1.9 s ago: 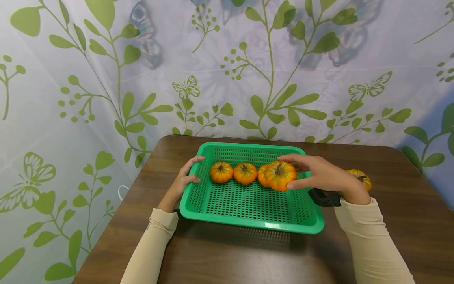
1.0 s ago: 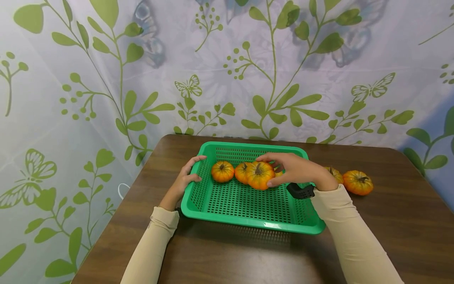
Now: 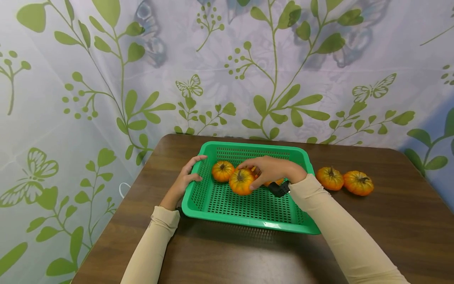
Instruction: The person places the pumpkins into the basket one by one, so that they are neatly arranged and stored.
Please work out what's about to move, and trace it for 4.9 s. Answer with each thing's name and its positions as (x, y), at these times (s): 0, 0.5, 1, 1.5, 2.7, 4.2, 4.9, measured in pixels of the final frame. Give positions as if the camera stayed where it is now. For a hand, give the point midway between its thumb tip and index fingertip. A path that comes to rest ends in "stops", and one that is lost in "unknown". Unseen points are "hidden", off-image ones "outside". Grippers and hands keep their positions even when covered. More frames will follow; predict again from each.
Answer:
small orange pumpkin: (242, 181) (231, 187) (227, 194) (220, 195) (217, 191) stops
right hand: (246, 179) (236, 184) (230, 190) (225, 192) (222, 188) (231, 165) (244, 155)

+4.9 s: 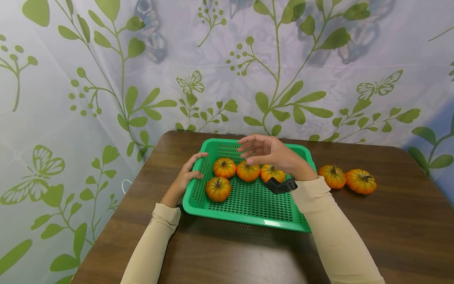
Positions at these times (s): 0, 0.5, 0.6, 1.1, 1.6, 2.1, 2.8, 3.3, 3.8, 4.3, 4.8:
right hand: (246, 153) (260, 154) (267, 155) (287, 155) (303, 157) (317, 159) (334, 162) (343, 160) (358, 159) (374, 162) (380, 169)

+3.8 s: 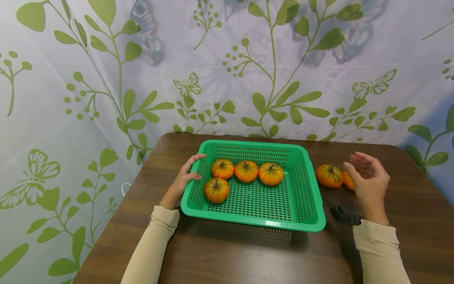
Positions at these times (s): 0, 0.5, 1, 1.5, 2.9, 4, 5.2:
small orange pumpkin: (350, 180) (350, 180) (350, 180) (350, 180) (372, 177) (376, 165) (349, 165)
right hand: (355, 158) (370, 161) (377, 167) (373, 174) (375, 175) (373, 162) (342, 163)

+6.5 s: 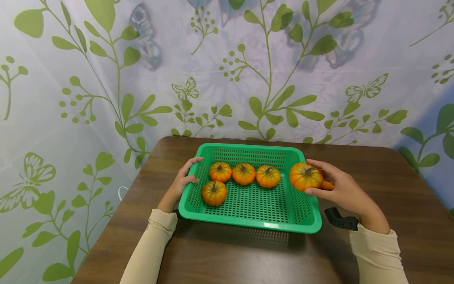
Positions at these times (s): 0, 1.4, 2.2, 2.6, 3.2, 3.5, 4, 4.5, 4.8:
small orange pumpkin: (306, 177) (279, 183) (261, 188) (253, 187) (245, 190) (244, 193) (241, 197) stops
right hand: (311, 176) (283, 182) (264, 187) (257, 185) (249, 189) (248, 191) (245, 196) stops

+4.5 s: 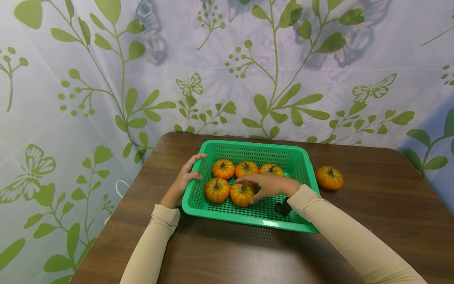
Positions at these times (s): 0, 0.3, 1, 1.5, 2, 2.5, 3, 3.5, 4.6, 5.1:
right hand: (246, 193) (247, 190) (254, 176) (264, 169) (278, 165) (296, 160) (314, 157) (336, 154) (347, 165) (344, 171)

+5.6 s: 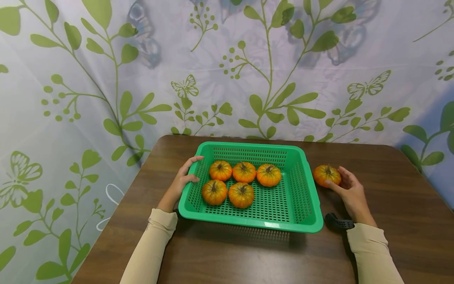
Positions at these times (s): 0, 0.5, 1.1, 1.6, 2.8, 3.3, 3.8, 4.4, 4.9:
small orange pumpkin: (327, 176) (328, 176) (329, 175) (329, 172) (324, 165) (317, 167) (310, 174) (299, 183) (289, 188)
right hand: (338, 174) (337, 175) (339, 174) (339, 170) (334, 164) (326, 166) (317, 172) (306, 179) (296, 183)

